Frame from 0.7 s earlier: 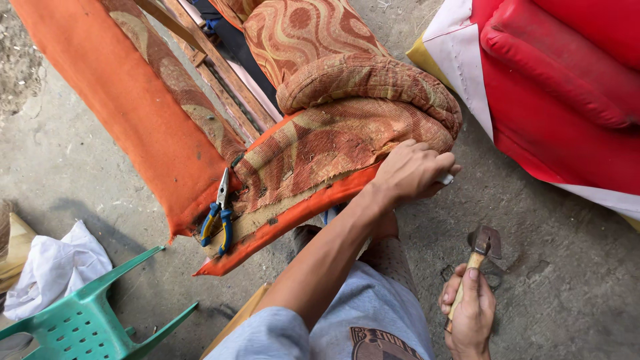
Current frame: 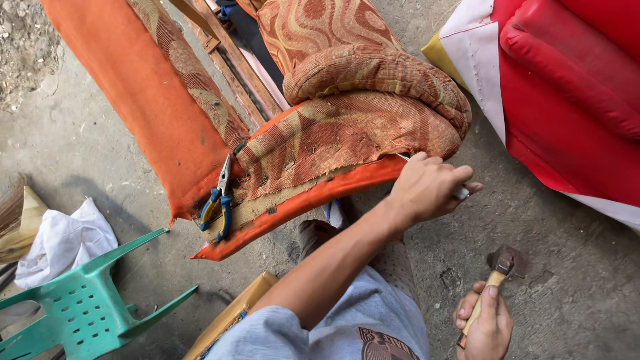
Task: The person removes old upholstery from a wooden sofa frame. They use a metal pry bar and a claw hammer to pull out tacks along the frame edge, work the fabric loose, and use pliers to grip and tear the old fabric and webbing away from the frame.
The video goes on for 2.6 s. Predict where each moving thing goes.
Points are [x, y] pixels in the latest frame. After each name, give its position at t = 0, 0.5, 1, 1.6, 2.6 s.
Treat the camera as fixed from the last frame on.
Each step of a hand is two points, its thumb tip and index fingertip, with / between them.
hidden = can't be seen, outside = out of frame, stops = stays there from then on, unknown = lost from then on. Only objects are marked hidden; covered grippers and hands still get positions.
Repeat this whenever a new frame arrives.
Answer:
metal pry bar: [440, 178] [460, 130] [459, 151] [364, 239] [272, 181]
claw hammer with wooden handle: [494, 281] [485, 272] [491, 291] [488, 228] [382, 139]
left hand: [476, 191]/[463, 182] [485, 141]/[463, 143] [476, 166]/[449, 164] [421, 283]/[401, 276] [320, 183]/[314, 167]
right hand: [495, 288]/[475, 287] [487, 278]/[466, 278] [493, 297]/[473, 296] [478, 238]/[470, 235] [385, 159]/[402, 135]

